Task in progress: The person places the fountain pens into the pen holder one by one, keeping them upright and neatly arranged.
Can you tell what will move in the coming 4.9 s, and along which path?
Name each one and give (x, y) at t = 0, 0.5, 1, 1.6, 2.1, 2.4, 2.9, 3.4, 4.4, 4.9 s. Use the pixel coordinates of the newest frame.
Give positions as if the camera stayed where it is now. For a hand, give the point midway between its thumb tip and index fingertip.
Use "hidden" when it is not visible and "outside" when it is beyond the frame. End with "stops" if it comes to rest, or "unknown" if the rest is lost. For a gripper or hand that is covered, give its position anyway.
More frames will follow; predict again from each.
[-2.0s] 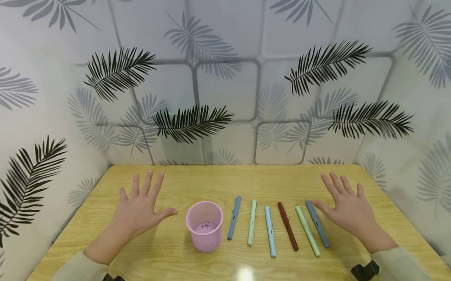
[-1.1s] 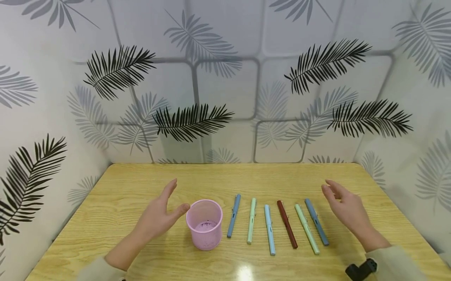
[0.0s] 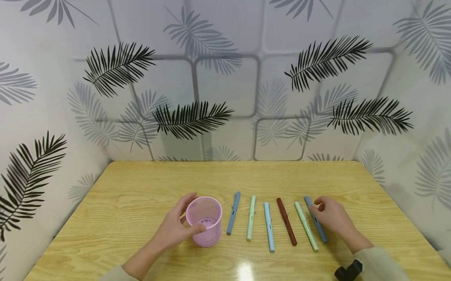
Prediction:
dark blue fountain pen: (316, 219) (315, 219) (316, 219) (318, 218) (318, 212) (318, 206) (311, 200) (301, 194) (279, 185) (267, 183)
right hand: (307, 200) (305, 203) (305, 205) (307, 204) (308, 196) (308, 192) (302, 186) (294, 182) (275, 175) (264, 173)

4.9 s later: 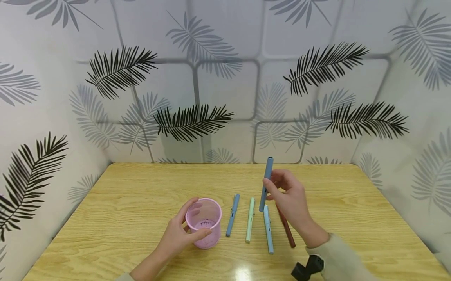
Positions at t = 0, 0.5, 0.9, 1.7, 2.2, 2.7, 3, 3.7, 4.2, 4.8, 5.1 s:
dark blue fountain pen: (266, 184) (252, 184) (241, 183) (224, 188) (221, 194) (219, 200) (219, 204) (215, 208) (211, 215) stops
right hand: (263, 175) (251, 175) (241, 175) (225, 180) (222, 186) (220, 193) (220, 196) (222, 201) (226, 201) (241, 196) (249, 193)

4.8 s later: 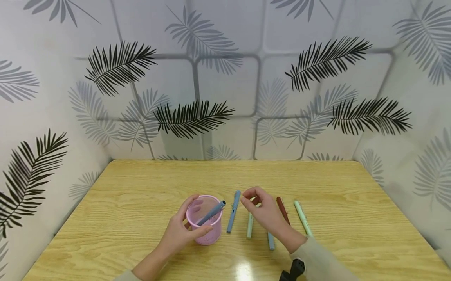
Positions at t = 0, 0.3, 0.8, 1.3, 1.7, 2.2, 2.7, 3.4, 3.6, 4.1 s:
right hand: (241, 193) (249, 190) (265, 190) (278, 187) (287, 186) (293, 193) (295, 203) (295, 211) stops

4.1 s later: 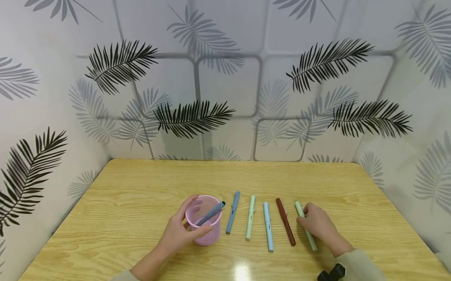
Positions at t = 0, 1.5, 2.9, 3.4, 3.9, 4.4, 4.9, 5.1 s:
pale green fountain pen: (306, 226) (304, 216) (286, 199) (278, 194) (267, 191) (256, 187) (246, 184) (243, 183)
right hand: (296, 211) (295, 199) (280, 188) (273, 184) (264, 182) (254, 179) (246, 175) (243, 174)

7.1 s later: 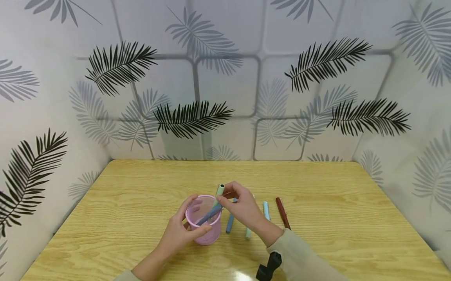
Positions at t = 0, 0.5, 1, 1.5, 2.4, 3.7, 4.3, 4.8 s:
pale green fountain pen: (217, 199) (213, 209) stops
right hand: (220, 191) (224, 190) (232, 190) (241, 192) (254, 192) (274, 191) (279, 197) (280, 203)

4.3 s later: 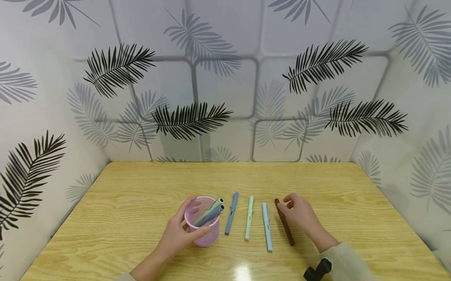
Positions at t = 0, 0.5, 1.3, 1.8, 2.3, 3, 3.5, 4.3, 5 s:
dark red fountain pen: (284, 222) (284, 222) (285, 222) (287, 222) (288, 219) (286, 205) (282, 200) (275, 192) (256, 200)
right hand: (278, 198) (279, 204) (277, 207) (278, 207) (277, 204) (276, 191) (274, 186) (267, 181) (252, 188)

